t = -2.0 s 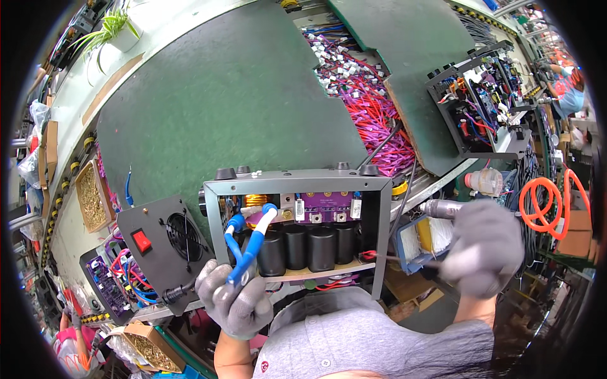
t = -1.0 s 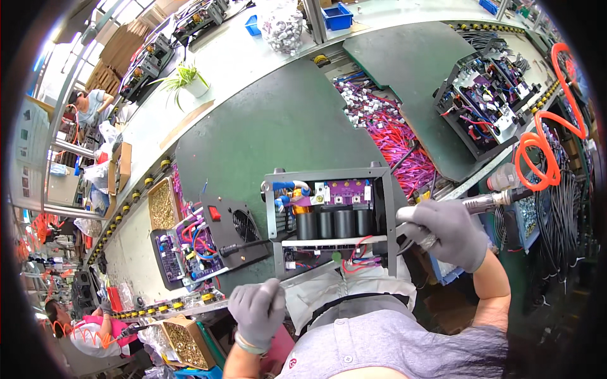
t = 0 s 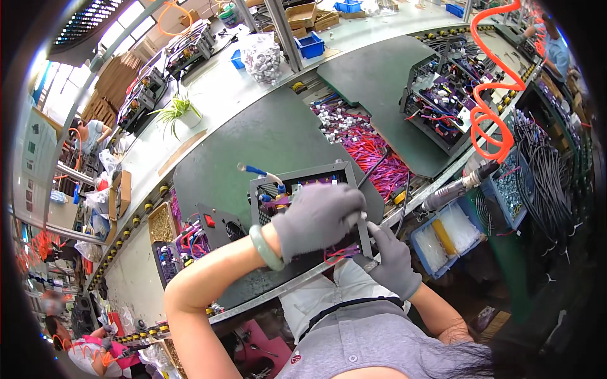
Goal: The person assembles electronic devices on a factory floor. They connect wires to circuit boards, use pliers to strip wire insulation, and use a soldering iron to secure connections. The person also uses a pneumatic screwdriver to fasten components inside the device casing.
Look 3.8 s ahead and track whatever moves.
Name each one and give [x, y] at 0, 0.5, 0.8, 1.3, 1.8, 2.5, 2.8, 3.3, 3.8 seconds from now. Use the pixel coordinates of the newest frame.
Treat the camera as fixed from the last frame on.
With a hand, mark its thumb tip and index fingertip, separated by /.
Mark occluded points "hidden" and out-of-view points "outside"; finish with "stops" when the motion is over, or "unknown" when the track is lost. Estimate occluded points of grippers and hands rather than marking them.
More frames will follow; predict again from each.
open black device chassis with purple circuit board: [308, 213] [309, 214] [310, 215] [307, 212] [306, 206] [306, 174] [303, 171] [299, 171] [297, 173]
left hand: [356, 216]/[357, 209] [339, 208]/[344, 204] [341, 212]/[344, 211] [335, 210]/[344, 207] [358, 214]/[345, 198] [322, 129]/[312, 132] [304, 126]/[300, 128] [318, 133]/[316, 131] [319, 125]/[310, 124]
right hand: [355, 259]/[369, 222] [354, 251]/[366, 217] [355, 252]/[366, 218] [352, 244]/[365, 210] [352, 233]/[365, 200] [321, 122]/[326, 122] [317, 112]/[324, 114] [320, 120]/[330, 120] [315, 119]/[323, 118]

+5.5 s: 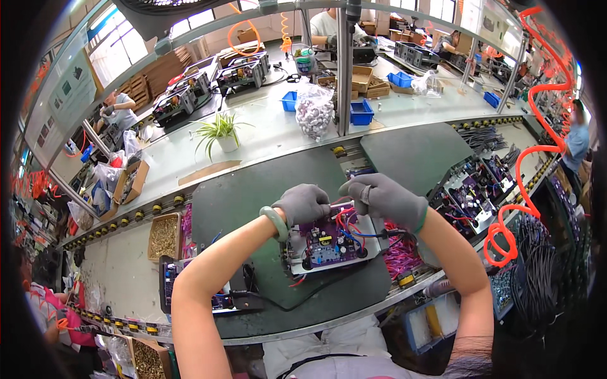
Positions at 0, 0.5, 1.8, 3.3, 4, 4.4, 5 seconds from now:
thin black cable tie: hidden hidden [374, 149] hidden [178, 265] [172, 361] hidden
left hand: [328, 209]/[324, 207] [328, 195]/[326, 194] [301, 207]/[299, 209] [307, 204]/[303, 198] [185, 274]/[200, 276] [184, 359]/[189, 357] [209, 367]/[211, 367]
right hand: [350, 186]/[345, 192] [338, 194]/[335, 191] [352, 206]/[349, 200] [314, 186]/[312, 180] [333, 216]/[326, 197] [361, 198]/[363, 189] [371, 190]/[370, 182]

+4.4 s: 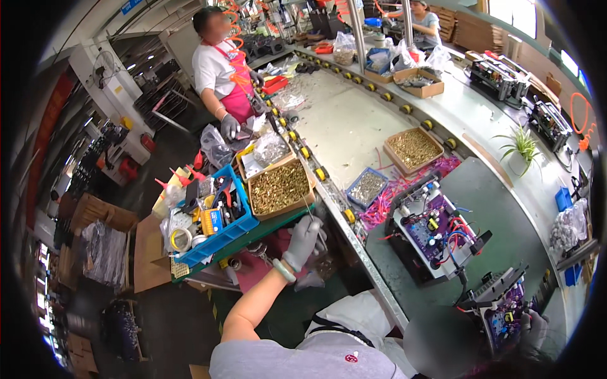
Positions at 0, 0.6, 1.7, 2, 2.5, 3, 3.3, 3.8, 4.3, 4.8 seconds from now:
open black device chassis with purple circuit board: [503, 308] [503, 308] [503, 308] [503, 308] [503, 308] [493, 310] [491, 306] [516, 284] [518, 274] [504, 283]
open black device chassis with fan and red switch: [434, 230] [434, 230] [434, 230] [434, 230] [432, 223] [414, 213] [411, 210] [450, 210] [461, 201] [455, 199]
left hand: [319, 222]/[324, 227] [298, 235]/[299, 237] [340, 213]/[340, 214] [349, 255]/[350, 256] [374, 223]/[376, 209] [371, 212]/[380, 201] [363, 212]/[372, 200] [400, 199]/[399, 200] [425, 175]/[419, 185] [419, 177]/[416, 180]
right hand: [526, 317]/[531, 314] [532, 322]/[536, 317] [527, 311]/[531, 308] [533, 315]/[541, 299] unknown

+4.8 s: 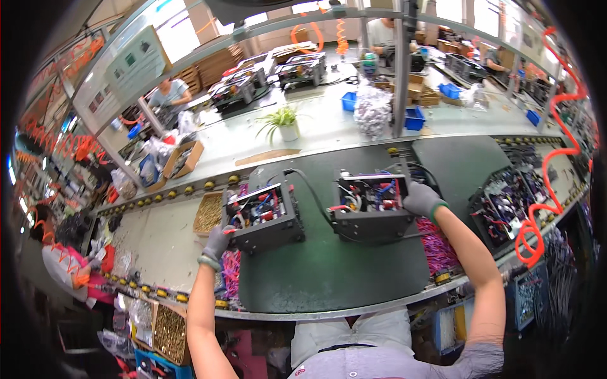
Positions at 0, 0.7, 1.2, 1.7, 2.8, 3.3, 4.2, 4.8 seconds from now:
open black device chassis with purple circuit board: [372, 204] [383, 205] [379, 203] [401, 195] [386, 200] stops
open black device chassis with fan and red switch: [263, 216] [273, 233] [280, 234] stops
pneumatic screwdriver: [494, 281] [494, 281] [494, 281] [494, 281] [494, 281] [476, 280] [387, 264] [437, 264]
large green work pallet: [327, 235] [327, 235] [327, 238] [344, 234] [337, 234] stops
left hand: [233, 228]/[236, 231] [233, 243]/[243, 247] [246, 262]/[252, 260] [263, 261]/[263, 253] [179, 308]/[176, 306] [207, 274]/[206, 272] [310, 277]/[320, 271] [352, 262]/[364, 264]
right hand: [404, 197]/[411, 193] [414, 196]/[419, 195] [416, 191]/[418, 177] [436, 181]/[432, 168] [514, 280]/[538, 270] [458, 279]/[463, 270] [370, 269]/[376, 254] [403, 275]/[409, 248]

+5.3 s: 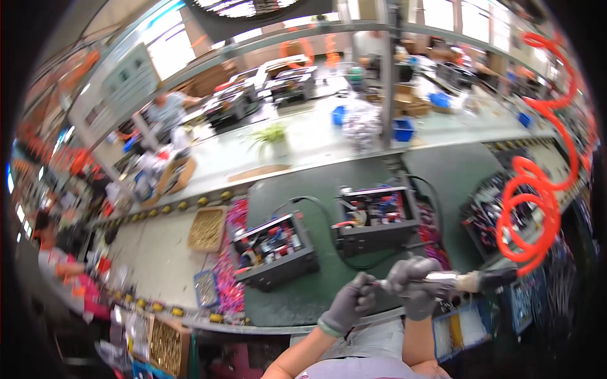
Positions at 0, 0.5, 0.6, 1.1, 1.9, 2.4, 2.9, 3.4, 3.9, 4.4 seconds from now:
open black device chassis with fan and red switch: [272, 251] [272, 251] [272, 251] [272, 251] [274, 252] [276, 251] [275, 251] [272, 251] [273, 246] [283, 262]
pneumatic screwdriver: [446, 282] [415, 278] [407, 285] [415, 273] [416, 271] [403, 269] [405, 265] [369, 224] [296, 193] [309, 204]
left hand: [360, 274]/[372, 280] [338, 279]/[353, 284] [333, 280]/[349, 285] [312, 281]/[335, 294] [243, 253]/[246, 250] [258, 251]/[241, 245] [249, 262]/[245, 256] [250, 252]/[251, 247] [252, 247]/[253, 242] [262, 263]/[264, 258]
right hand: [415, 292]/[416, 267] [406, 299]/[387, 264] [390, 301]/[380, 263] [399, 290]/[383, 250] [400, 283]/[387, 250] [386, 283]/[374, 247] [389, 275]/[384, 243] [344, 235]/[339, 204] [260, 207]/[264, 191] [272, 217]/[275, 200]

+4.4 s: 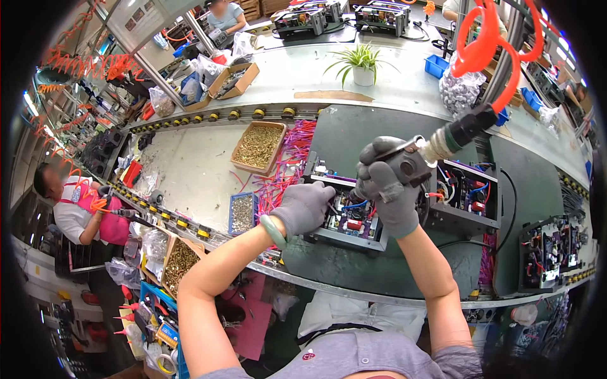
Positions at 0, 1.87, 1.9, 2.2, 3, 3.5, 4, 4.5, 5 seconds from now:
pneumatic screwdriver: [414, 161] [447, 279] [447, 282] [459, 290] [458, 288] [483, 281] [474, 278] [448, 243] [391, 205]
left hand: [324, 204]/[327, 198] [343, 256]/[358, 256] [346, 254]/[362, 253] [347, 252]/[366, 259] [338, 255]/[355, 259] [293, 230]/[301, 230] [318, 206]/[312, 210] [321, 219]/[317, 217] [321, 219]/[324, 214]
right hand: [372, 164]/[378, 141] [413, 291]/[418, 240] [417, 295]/[422, 243] [447, 298]/[442, 253] [452, 292]/[463, 243] [476, 293]/[480, 239] [463, 290]/[467, 239] [428, 253]/[426, 203] [334, 213]/[340, 196]

